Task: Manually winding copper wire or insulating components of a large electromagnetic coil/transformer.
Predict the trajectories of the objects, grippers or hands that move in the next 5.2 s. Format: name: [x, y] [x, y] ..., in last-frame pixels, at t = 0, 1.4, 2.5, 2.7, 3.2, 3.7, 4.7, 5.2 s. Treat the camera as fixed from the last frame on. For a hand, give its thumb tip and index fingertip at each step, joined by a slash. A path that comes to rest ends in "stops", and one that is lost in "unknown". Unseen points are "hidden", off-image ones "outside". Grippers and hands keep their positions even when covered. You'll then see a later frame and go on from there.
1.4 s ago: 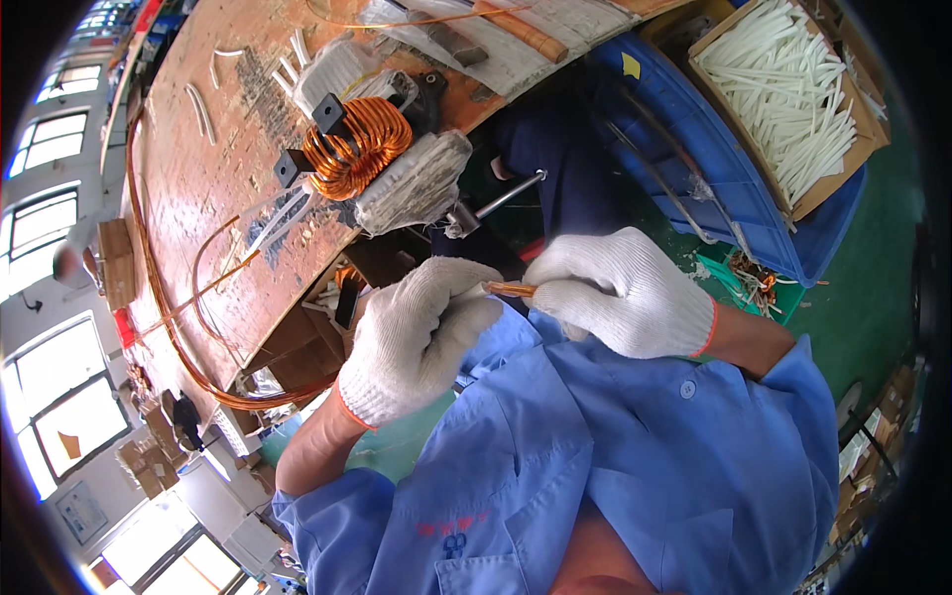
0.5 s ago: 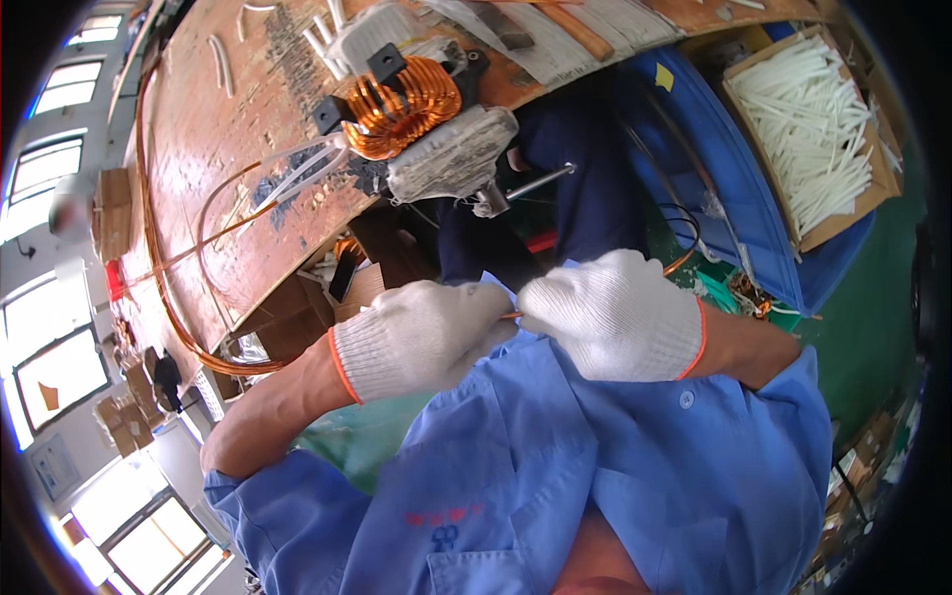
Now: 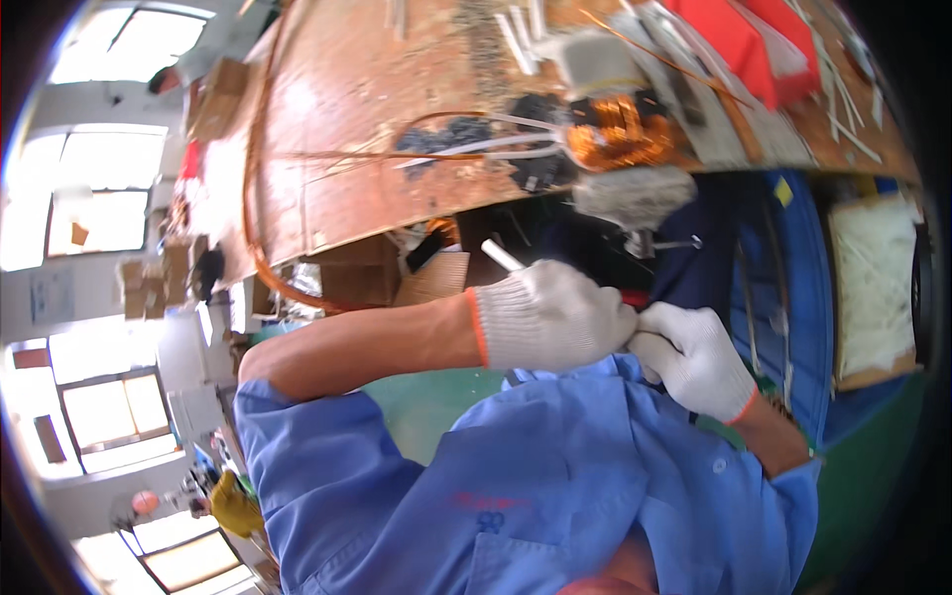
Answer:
copper wire strands: [640, 327] [740, 382] [661, 197] [658, 188] [667, 166] [674, 150] [679, 162] [688, 167]
long white insulating sleeve: [503, 256] [674, 220] [574, 101] [563, 103] [538, 224] [518, 199] [484, 157] [484, 157]
left hand: [598, 333]/[588, 318] [555, 122]/[560, 139] [573, 108]/[594, 90] [525, 116]/[540, 98] [574, 209]/[582, 184] [595, 165]/[597, 150] [233, 155]/[229, 167] [424, 121]/[423, 90]
right hand: [642, 346]/[638, 341] [711, 300]/[703, 292] [683, 219]/[671, 220] [676, 210]/[671, 209] [663, 207]/[657, 218] [667, 158]/[661, 178] [674, 190]/[659, 176] [675, 174]/[669, 187]

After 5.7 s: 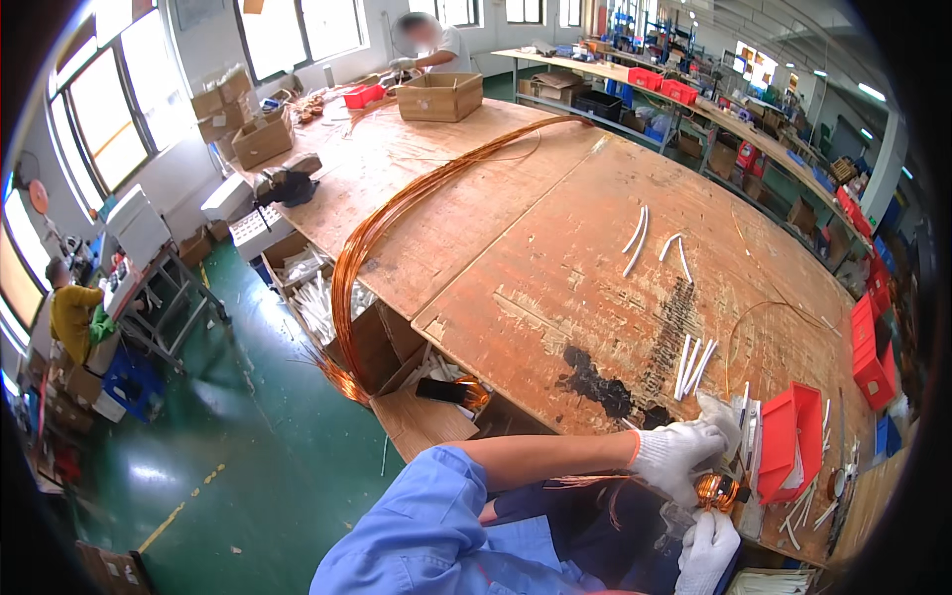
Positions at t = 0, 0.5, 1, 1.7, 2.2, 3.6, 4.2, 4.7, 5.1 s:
copper wire strands: [711, 513] [715, 513] [708, 514] [649, 540] [697, 441] [679, 270] [693, 466] [783, 303] [783, 308]
left hand: [686, 504]/[701, 467] [691, 513]/[719, 479] [694, 510]/[719, 479] [684, 524]/[721, 467] [702, 520]/[722, 476] [701, 519]/[724, 481] [689, 518]/[707, 480] [713, 480]/[707, 475] [715, 477]/[707, 480]
right hand: [706, 517]/[694, 520] [705, 519]/[694, 525] [703, 526]/[693, 519] [602, 579]/[613, 558] [737, 338]/[712, 369] [710, 336]/[688, 380] [756, 376]/[745, 401] [770, 383]/[754, 401] [771, 385]/[756, 398]

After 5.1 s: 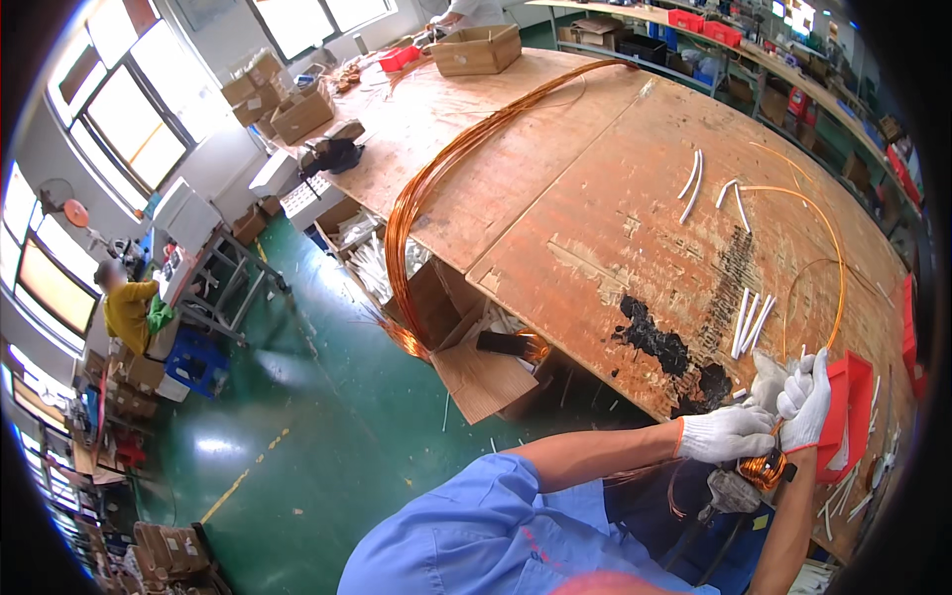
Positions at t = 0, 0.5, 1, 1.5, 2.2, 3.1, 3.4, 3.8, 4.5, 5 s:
copper wire strands: [840, 268] [787, 343] [784, 339] [782, 333] [786, 289] [806, 341] [701, 521] [707, 536] [707, 536] [743, 546]
wooden-handled hook tool: [798, 440] [798, 440] [798, 440] [797, 439] [687, 576] [724, 516] outside outside [818, 451] [766, 349]
left hand: [765, 448]/[757, 450] [752, 447]/[753, 450] [763, 450]/[748, 459] [765, 450]/[752, 456] [759, 409]/[762, 392] [739, 483]/[767, 415] [753, 469]/[762, 424] [751, 465]/[762, 430] [747, 476]/[760, 435] [746, 459]/[758, 441]
right hand: [827, 352]/[811, 364] [793, 490]/[789, 482] [769, 468]/[783, 460] [775, 478]/[793, 453] [649, 590]/[658, 572] [689, 534]/[713, 527] outside outside [809, 496]/[811, 500] [773, 377]/[782, 379]

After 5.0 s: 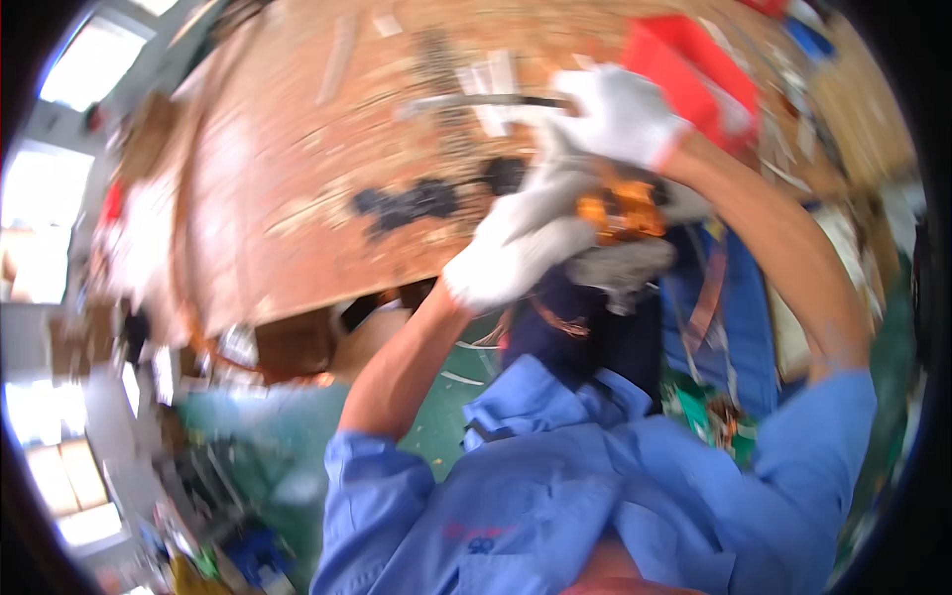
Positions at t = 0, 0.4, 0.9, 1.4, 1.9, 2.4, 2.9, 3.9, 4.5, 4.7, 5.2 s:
copper wire strands: [711, 283] [727, 268] [712, 201] [660, 25] [664, 39] [665, 40] [642, 39] hidden [625, 60] [597, 298] [617, 131]
wooden-handled hook tool: [521, 100] [552, 68] [683, 335] [628, 287] [634, 256] [630, 257] [632, 255] [678, 442] [657, 297] [669, 398] [682, 332]
left hand: [594, 227]/[599, 189] [621, 160]/[599, 172] [614, 118]/[603, 114] [612, 97]/[604, 75] [614, 106]/[607, 77] [615, 108]/[607, 80] [619, 79]/[600, 80] [757, 145]/[689, 171] [639, 71]/[620, 108] [699, 234]/[722, 113] [681, 48]/[657, 72]
right hand: [557, 115]/[574, 106] [577, 78]/[588, 72] [684, 347]/[667, 318] [659, 247]/[627, 283] [664, 252]/[633, 295] [658, 254]/[630, 296] [636, 283]/[596, 274] [660, 468]/[652, 472] [607, 326]/[598, 346] [649, 443]/[646, 457] [640, 366]/[624, 389]

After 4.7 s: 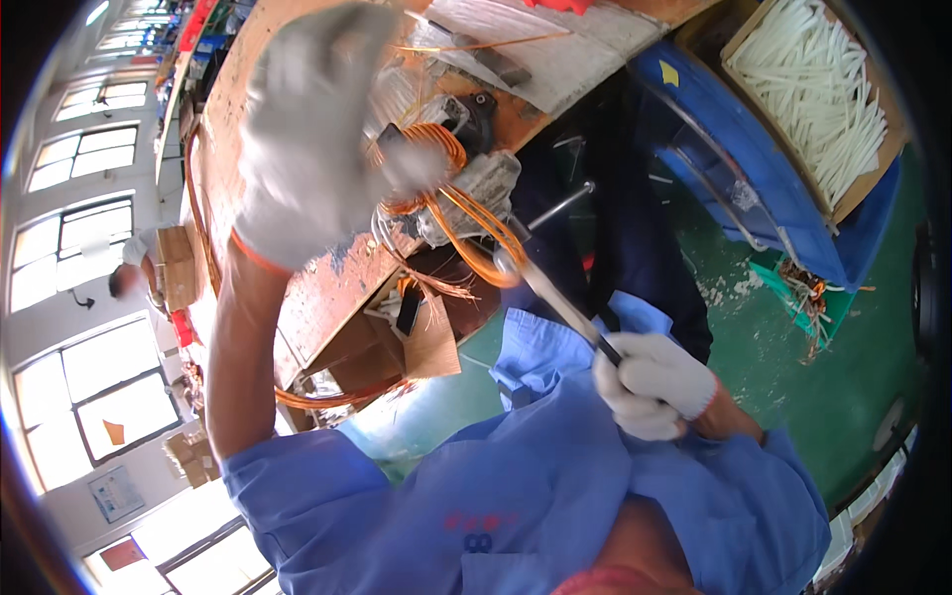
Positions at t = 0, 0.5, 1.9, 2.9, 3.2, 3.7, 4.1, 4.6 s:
copper wire strands: [476, 245] [392, 85] [279, 38] [433, 249] [433, 249] [464, 235] [429, 242] [468, 252]
wooden-handled hook tool: [588, 330] [518, 271] [413, 233] [606, 230] [413, 39] stops
left hand: [467, 139]/outside outside [292, 39]/[322, 74] [446, 185]/[409, 132] [443, 173]/[404, 128] [461, 176]/[415, 124] [437, 172]/[407, 126] [437, 176]/[408, 136]
right hand: [617, 379]/[623, 396] [554, 297]/[547, 329] [438, 241]/[414, 267] [614, 260]/[612, 279] [500, 186]/[495, 180] [476, 258]/[470, 284] [431, 251]/[425, 285] [485, 265]/[478, 300]

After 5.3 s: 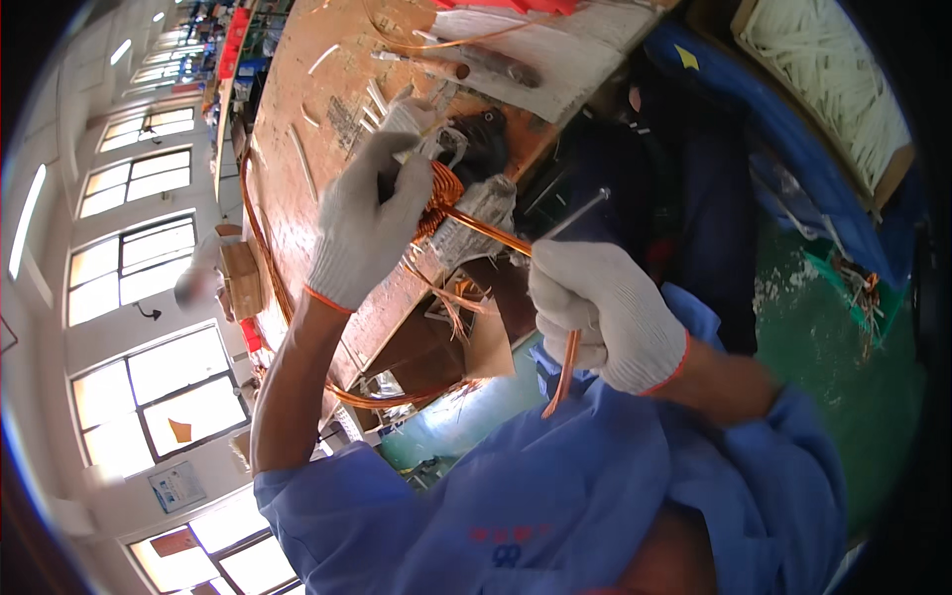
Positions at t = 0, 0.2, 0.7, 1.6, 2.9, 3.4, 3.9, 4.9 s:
copper wire strands: [521, 247] [567, 265] [518, 246] [550, 207] [686, 262] [684, 261] [677, 257] [582, 239]
white insulating sleeve: hidden hidden hidden hidden [725, 276] [693, 266] [681, 261] [642, 253]
left hand: [412, 163]/[415, 144] [528, 263]/[563, 223] [625, 301]/[629, 288] [667, 272]/[669, 265] [671, 262]/[671, 262] [684, 267]/[683, 267] [673, 265]/[670, 267] [530, 249]/[554, 235]
right hand: [552, 261]/[581, 311] [572, 288]/[588, 318] [756, 257]/[747, 280] [764, 249]/[749, 178] [730, 289]/[733, 255] [694, 288]/[701, 255] [675, 283]/[692, 259] [637, 271]/[648, 250]

